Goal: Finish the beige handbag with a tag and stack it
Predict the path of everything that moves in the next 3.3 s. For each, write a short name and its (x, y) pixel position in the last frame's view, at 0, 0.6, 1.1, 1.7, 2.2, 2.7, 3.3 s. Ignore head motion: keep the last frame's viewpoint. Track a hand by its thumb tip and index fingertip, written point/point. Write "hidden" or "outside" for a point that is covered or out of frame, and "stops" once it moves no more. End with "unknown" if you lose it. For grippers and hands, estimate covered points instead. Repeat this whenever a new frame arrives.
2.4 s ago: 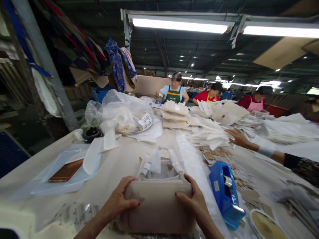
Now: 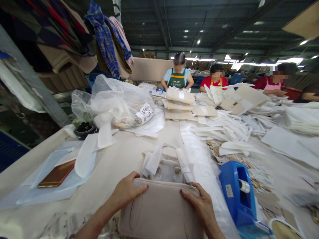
beige handbag with white-wrapped handles: (160, 202) (161, 201) (164, 198) (166, 199) (166, 202) stops
left hand: (148, 183)/(142, 178) (153, 167)/(153, 166) (156, 165)/(148, 155) (171, 160)/(172, 158) (180, 175)/(180, 174) (177, 171)/(179, 169) (181, 171)/(183, 174)

